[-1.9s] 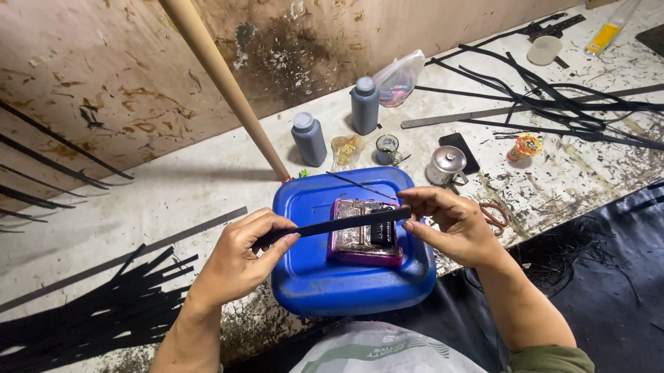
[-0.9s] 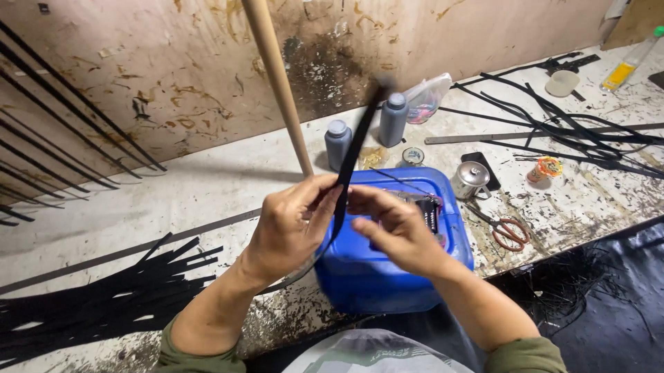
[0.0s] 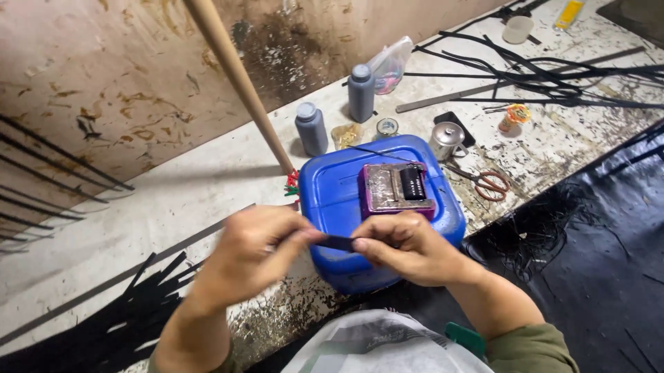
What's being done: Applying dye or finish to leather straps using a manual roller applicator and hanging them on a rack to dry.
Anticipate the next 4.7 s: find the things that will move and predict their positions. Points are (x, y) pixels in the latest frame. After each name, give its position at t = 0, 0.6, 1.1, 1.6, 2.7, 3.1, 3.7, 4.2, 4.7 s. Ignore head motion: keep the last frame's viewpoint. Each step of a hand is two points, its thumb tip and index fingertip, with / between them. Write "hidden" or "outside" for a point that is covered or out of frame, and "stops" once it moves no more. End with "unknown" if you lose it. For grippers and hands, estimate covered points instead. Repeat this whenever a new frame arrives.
black leather strap: (336, 243) (405, 225) (408, 210) (416, 186) (384, 172) (382, 175) (323, 164) (336, 163) (344, 158)
left hand: (321, 236)/(312, 237) (386, 221)/(385, 222) (373, 214)/(377, 208) (400, 185)/(404, 184) (360, 177)/(372, 174) (366, 176)/(370, 174) (382, 181)/(388, 182) (397, 185)/(399, 186) (396, 183)/(397, 187)
right hand: (357, 248)/(353, 253) (421, 225)/(413, 230) (448, 212)/(438, 210) (433, 186)/(426, 184) (406, 167)/(408, 170) (406, 171)/(405, 174) (425, 175)/(426, 174) stops

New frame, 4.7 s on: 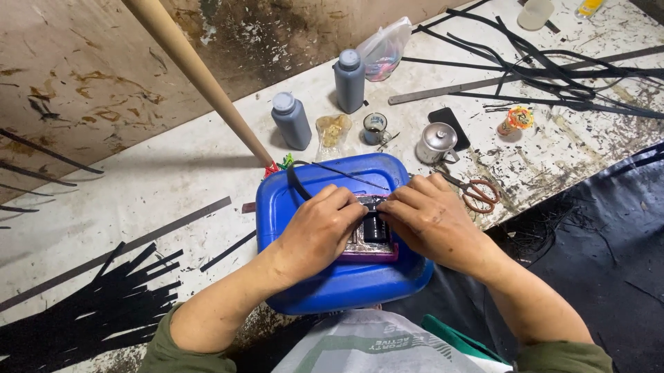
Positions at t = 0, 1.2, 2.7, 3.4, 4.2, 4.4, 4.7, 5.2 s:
black leather strap: (298, 185) (371, 215) (379, 218) (385, 218) (392, 221) (379, 222) (382, 221) (398, 224)
left hand: (356, 216)/(356, 222) (350, 218)/(358, 219) (358, 216)/(368, 216) (356, 218)/(367, 218) (355, 222)/(369, 221) stops
right hand: (384, 214)/(386, 212) (404, 214)/(404, 215) (395, 219)/(397, 218) (409, 222)/(410, 219) (422, 223)/(423, 224) (392, 221)/(393, 223) (402, 219)/(404, 223) (428, 230)/(430, 228)

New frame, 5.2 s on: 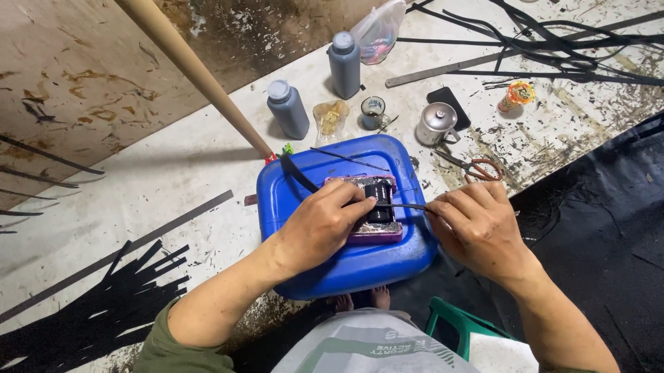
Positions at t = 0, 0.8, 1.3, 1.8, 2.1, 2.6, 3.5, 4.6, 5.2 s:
black leather strap: (397, 205) (405, 208) (387, 211) (390, 207) (380, 208) (395, 207) (400, 209) (380, 214) (378, 218)
right hand: (427, 209)/(429, 207) (449, 215)/(451, 216) (398, 207)/(399, 207) (415, 204)/(417, 208) (387, 205)/(391, 206) (416, 206)/(420, 208) (427, 211)/(428, 212) (389, 209)/(391, 213) (393, 210)/(393, 212)

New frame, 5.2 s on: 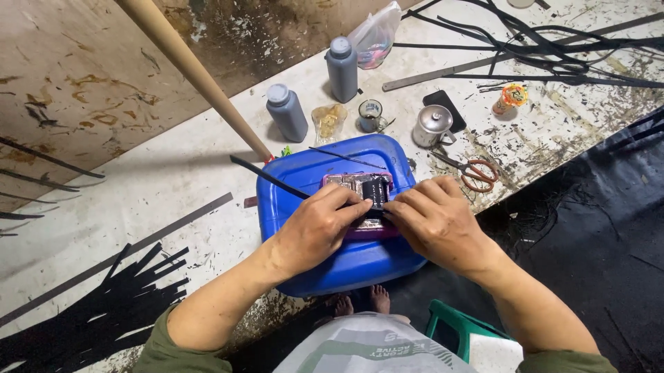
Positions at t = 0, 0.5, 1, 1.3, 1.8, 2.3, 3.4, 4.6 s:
black leather strap: (377, 213) (389, 207) (375, 209) (370, 190) (354, 185) (381, 186) (396, 186) (398, 187)
left hand: (355, 212)/(369, 208) (344, 209)/(359, 204) (346, 209)/(361, 204) (345, 194)/(355, 189) (332, 184)/(341, 186) (342, 184)/(352, 187) (350, 187)/(362, 187) (354, 185)/(372, 181)
right hand: (391, 205)/(391, 207) (415, 205)/(415, 206) (389, 205)/(392, 207) (387, 187)/(388, 190) (373, 182)/(377, 186) (406, 184)/(408, 189) (415, 184)/(420, 187) (424, 185)/(423, 188)

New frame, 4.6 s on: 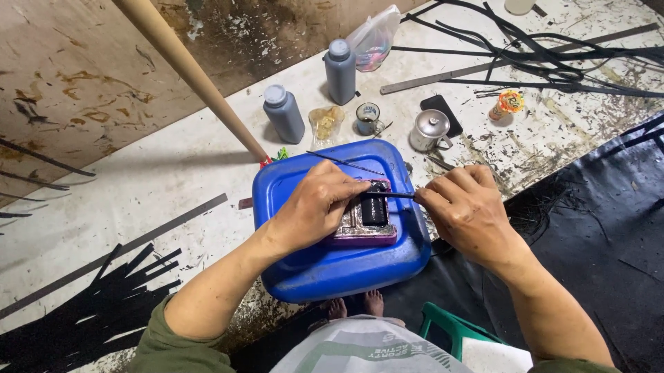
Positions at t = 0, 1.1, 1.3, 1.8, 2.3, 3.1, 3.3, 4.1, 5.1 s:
black leather strap: (397, 195) (434, 199) (443, 204) (429, 251) (442, 342) (409, 368) (401, 370) outside (351, 355)
left hand: (353, 192)/(372, 189) (389, 191)/(408, 177) (396, 195)/(414, 175) (407, 280)/(396, 275) (434, 342)/(428, 354) outside outside outside outside
right hand: (424, 193)/(422, 197) (462, 198)/(466, 203) (475, 206)/(478, 208) (448, 261)/(453, 260) (452, 354)/(455, 353) (411, 350)/(409, 341) (405, 350)/(405, 347) (395, 341)/(398, 341) (365, 351)/(361, 345)

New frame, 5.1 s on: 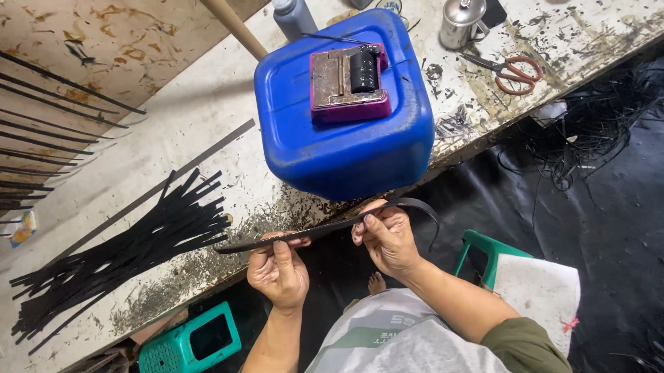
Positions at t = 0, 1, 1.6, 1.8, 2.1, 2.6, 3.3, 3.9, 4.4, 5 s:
black leather strap: (353, 221) (364, 232) (373, 237) (372, 237) (378, 237) (389, 230) (384, 244) (373, 249) (356, 259) (362, 252)
left hand: (281, 242)/(283, 236) (280, 245)/(284, 247) (256, 250)/(261, 254) (254, 248)/(260, 252) (247, 246)/(252, 251) (216, 256)/(228, 262) (186, 279)/(192, 276) (179, 302)/(185, 305) (174, 323)/(185, 324) (348, 268)/(346, 252)
right hand: (367, 219)/(364, 215) (390, 231)/(388, 228) (400, 237)/(396, 231) (398, 238)/(394, 232) (401, 238)/(400, 236) (419, 229)/(418, 227) (420, 241)/(419, 237) (412, 243)/(413, 240) (393, 251)/(398, 254) (364, 252)/(371, 257)

